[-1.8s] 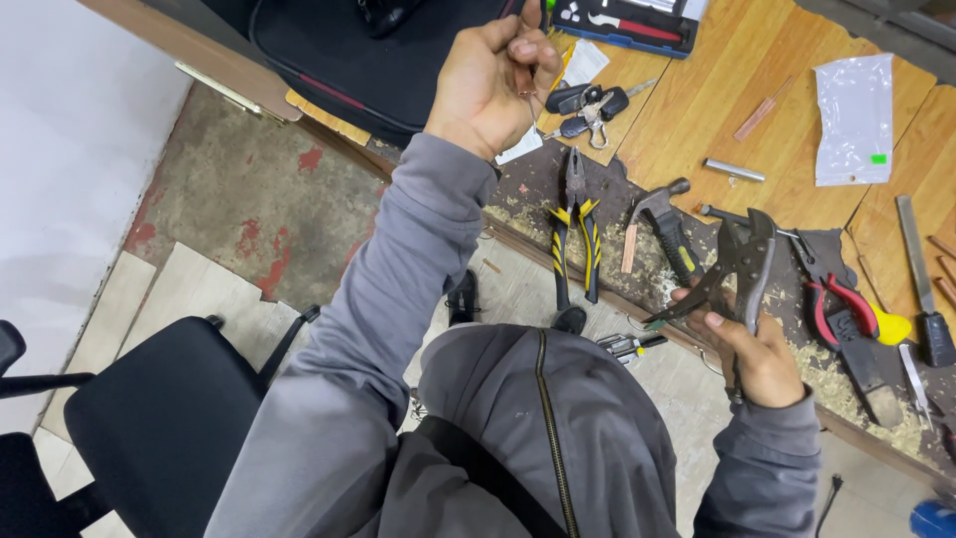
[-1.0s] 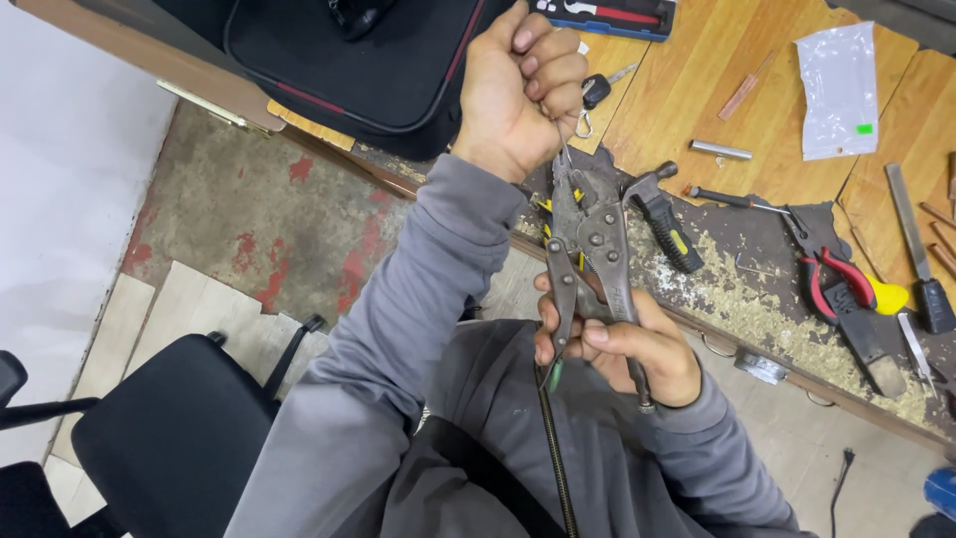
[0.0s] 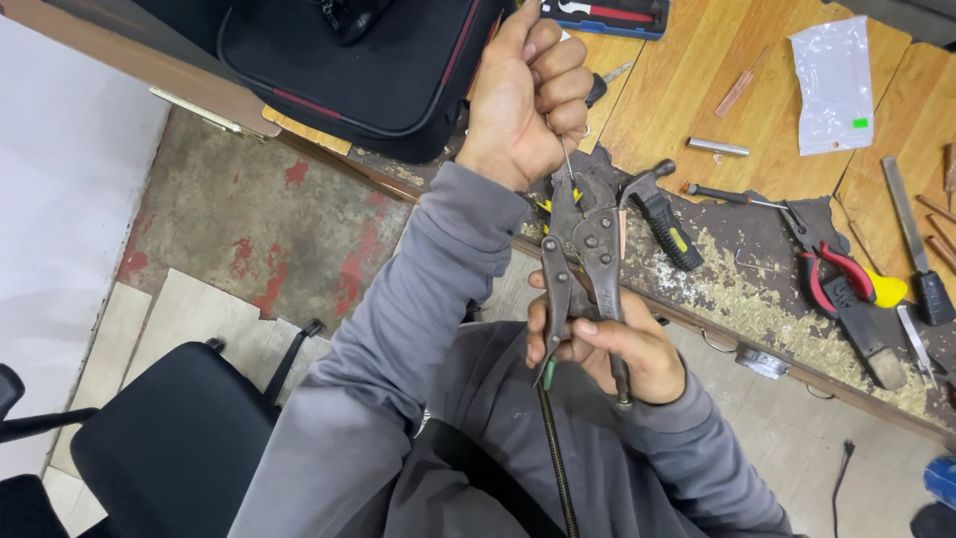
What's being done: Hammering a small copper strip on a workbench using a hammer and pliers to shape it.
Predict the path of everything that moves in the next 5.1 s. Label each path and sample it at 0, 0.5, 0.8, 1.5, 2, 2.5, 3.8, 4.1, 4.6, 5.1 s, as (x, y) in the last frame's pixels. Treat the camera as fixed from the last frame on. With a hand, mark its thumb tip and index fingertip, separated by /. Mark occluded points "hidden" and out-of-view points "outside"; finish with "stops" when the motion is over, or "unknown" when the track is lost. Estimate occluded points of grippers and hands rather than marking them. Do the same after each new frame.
metal locking pliers: (584, 257) (589, 251) (590, 248) (597, 238) (595, 236) (591, 242) (726, 218) stops
copper strip with metal pin: (565, 151) (564, 153) (561, 148) (549, 143) (553, 155) (556, 155) (584, 146) (634, 206) (616, 276) (625, 278)
left hand: outside/(524, 62) outside/(518, 58) outside/(505, 61) (474, 3)/(491, 69) (500, 12)/(497, 75) (507, 23)/(503, 77) (533, 80)/(560, 65) (622, 181)/(649, 160) (631, 263)/(623, 245) (633, 262)/(621, 252)
right hand: (579, 327)/(535, 282) (569, 322)/(545, 283) (580, 327)/(543, 278) (609, 286)/(646, 204) (593, 296)/(619, 217) (570, 306)/(573, 263) (674, 238)/(684, 199) (667, 207)/(665, 195) (625, 234)/(631, 223) (636, 243)/(638, 232)

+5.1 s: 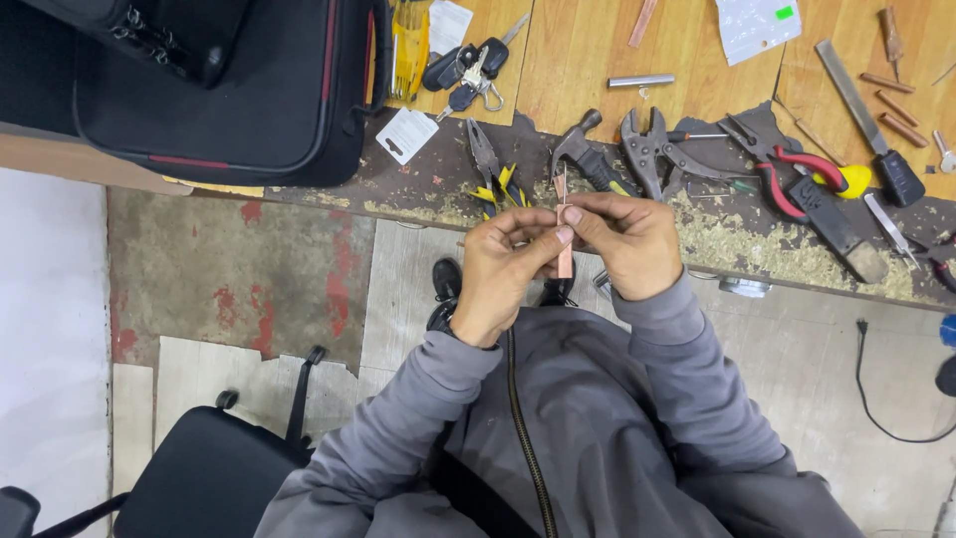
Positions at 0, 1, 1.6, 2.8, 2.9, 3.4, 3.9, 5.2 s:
copper strip with metal pin: (565, 248) (562, 236) (564, 246) (565, 251) (566, 251) (564, 248) (563, 247) (538, 214)
left hand: (567, 230)/(556, 220) (563, 225)/(552, 213) (559, 224)/(558, 212) (550, 220)/(555, 209) (551, 218)/(555, 208) (550, 215)/(554, 208) (548, 217)/(553, 207) (514, 195)/(513, 186)
right hand: (565, 209)/(566, 196) (624, 204)/(618, 193) (562, 256)/(556, 241) (564, 240)/(549, 237) (566, 241)/(551, 238) (565, 240)/(550, 238) (558, 241)/(550, 234) (566, 242)/(553, 214)

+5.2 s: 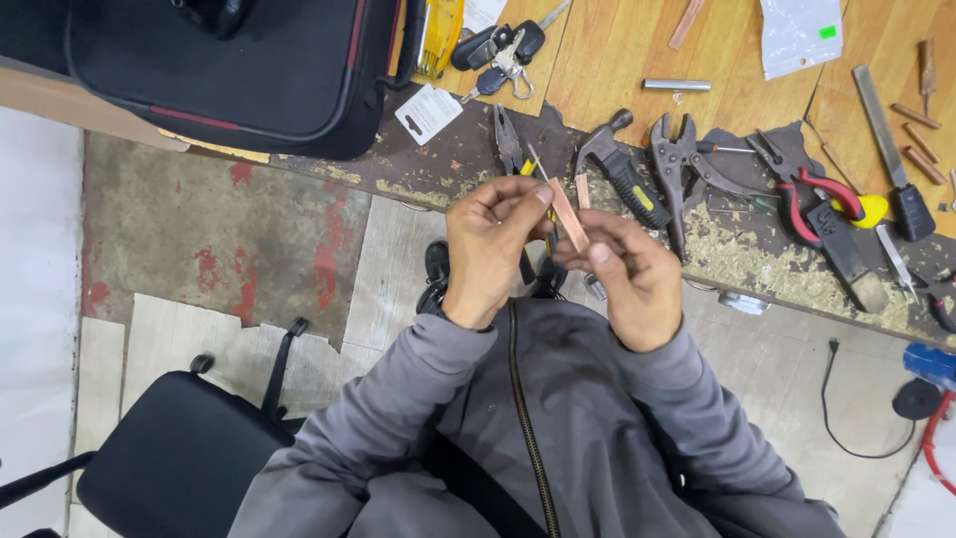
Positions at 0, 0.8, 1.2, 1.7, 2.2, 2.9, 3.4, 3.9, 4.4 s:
copper strip with metal pin: (568, 215) (526, 176) (517, 143) (439, 195) (476, 208) hidden hidden (416, 169) (498, 177)
yellow and black pliers: (518, 164) (518, 164) (518, 164) (502, 156) (673, 30) (476, 138) (499, 123) (489, 143) (439, 147)
left hand: (545, 192)/(543, 183) (492, 194)/(496, 192) (480, 162)/(481, 161) (398, 156)/(400, 154) (463, 158)/(459, 163) (464, 128)/(463, 127) (558, 239)/(543, 242) (386, 112)/(387, 114) (477, 149)/(461, 153)
right hand: (595, 247)/(582, 216) (553, 162)/(549, 153) (522, 228)/(552, 194) (496, 215)/(512, 191) (629, 94)/(654, 80) (484, 198)/(500, 170) (527, 148)/(540, 144) (461, 189)/(501, 176) (519, 191)/(513, 177)

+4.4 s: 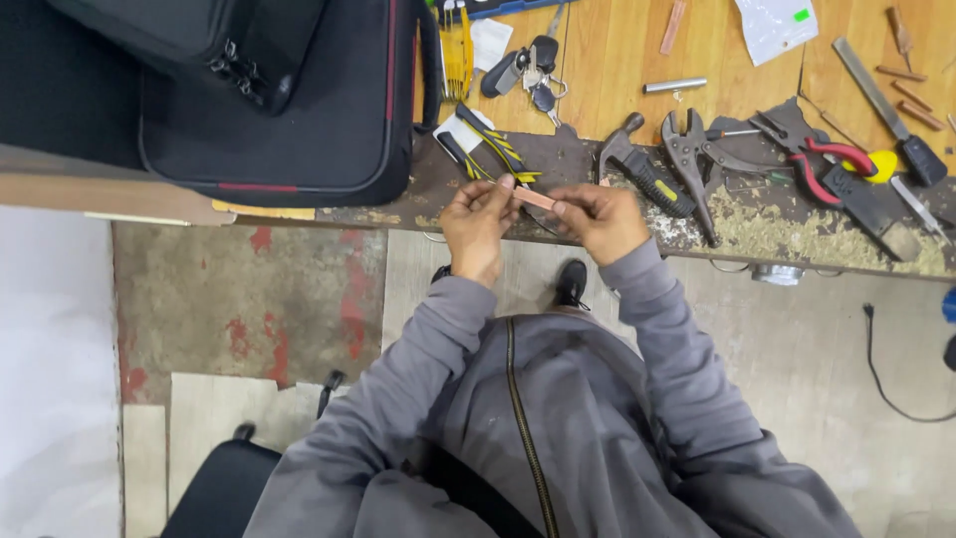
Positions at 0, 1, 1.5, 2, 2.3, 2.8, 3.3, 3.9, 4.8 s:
small claw hammer: (639, 166) (631, 154) (584, 217) (564, 220) (569, 217) (585, 217) (611, 206) (580, 207) (570, 215)
left hand: (512, 178)/(497, 184) (522, 234)/(517, 241) (510, 232)/(506, 243) (508, 232)/(507, 240) (510, 235)/(506, 243) (504, 239)/(501, 248) (500, 239)/(499, 247) (530, 236)/(528, 236) (528, 231)/(525, 234)
right hand: (557, 208)/(548, 197) (644, 198)/(655, 152) (595, 252)/(603, 218) (572, 242)/(578, 212) (581, 243)/(585, 213) (595, 249)/(604, 218) (619, 241)/(637, 207) (592, 230)/(594, 196) (582, 243)/(589, 213)

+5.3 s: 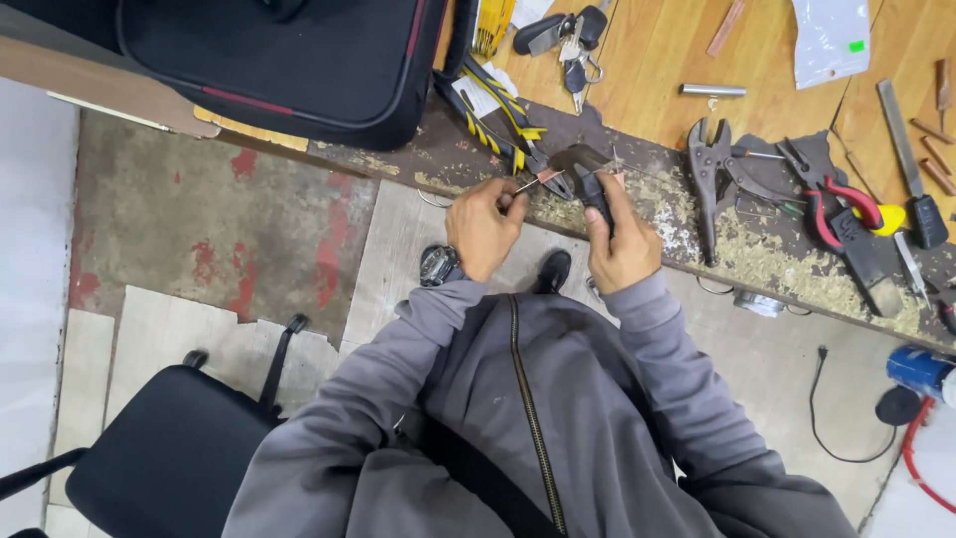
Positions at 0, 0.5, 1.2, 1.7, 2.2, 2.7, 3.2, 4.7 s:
small claw hammer: (589, 184) (582, 188) (578, 188) (588, 183) (565, 175) (575, 181) (603, 174) (602, 189)
right hand: (592, 210)/(596, 173) (584, 220)/(593, 183) (582, 221)/(593, 184) (591, 228)/(600, 189) (576, 209)/(578, 168) (574, 215)/(588, 180) (609, 214)/(627, 178) (594, 228)/(613, 190)

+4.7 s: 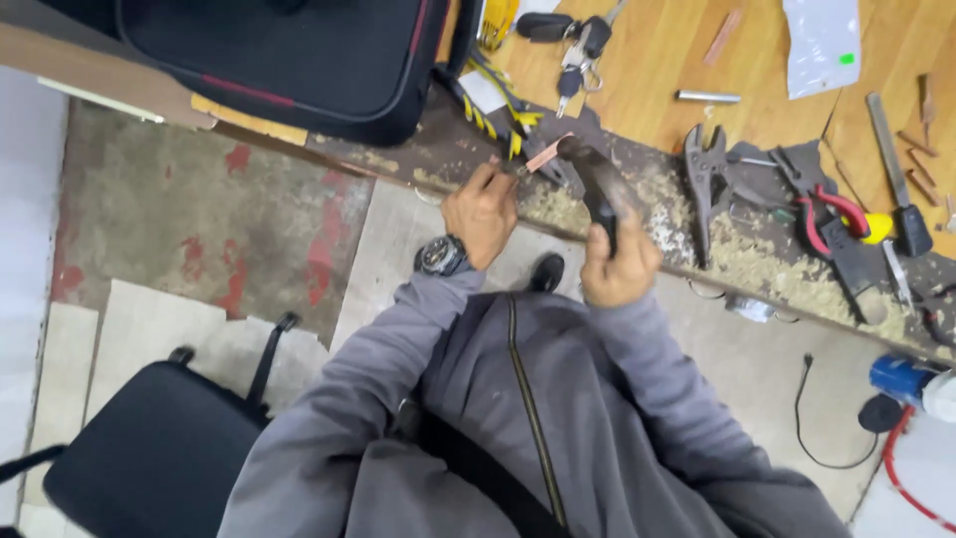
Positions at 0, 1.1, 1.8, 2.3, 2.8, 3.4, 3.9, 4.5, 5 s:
copper strip with metal pin: (545, 155) (547, 144) (601, 176) (598, 176) (575, 201) (568, 205) (567, 204) (561, 202) (555, 205)
small claw hammer: (600, 188) (602, 157) (654, 154) stops
left hand: (510, 180)/(514, 185) (519, 162)/(519, 168) (579, 149)/(578, 121) (595, 169)/(596, 164) (578, 184)/(578, 179) (571, 188)/(569, 184) (554, 178)/(565, 185) (560, 179)/(562, 178) (554, 190)/(551, 188)
right hand: (592, 227)/(611, 190) (606, 193)/(621, 153) (620, 187)/(600, 174) (591, 190)/(602, 156) (577, 210)/(573, 182) (566, 215)/(567, 185) (565, 211)/(566, 182) (578, 220)/(572, 191) (569, 221)/(565, 205)

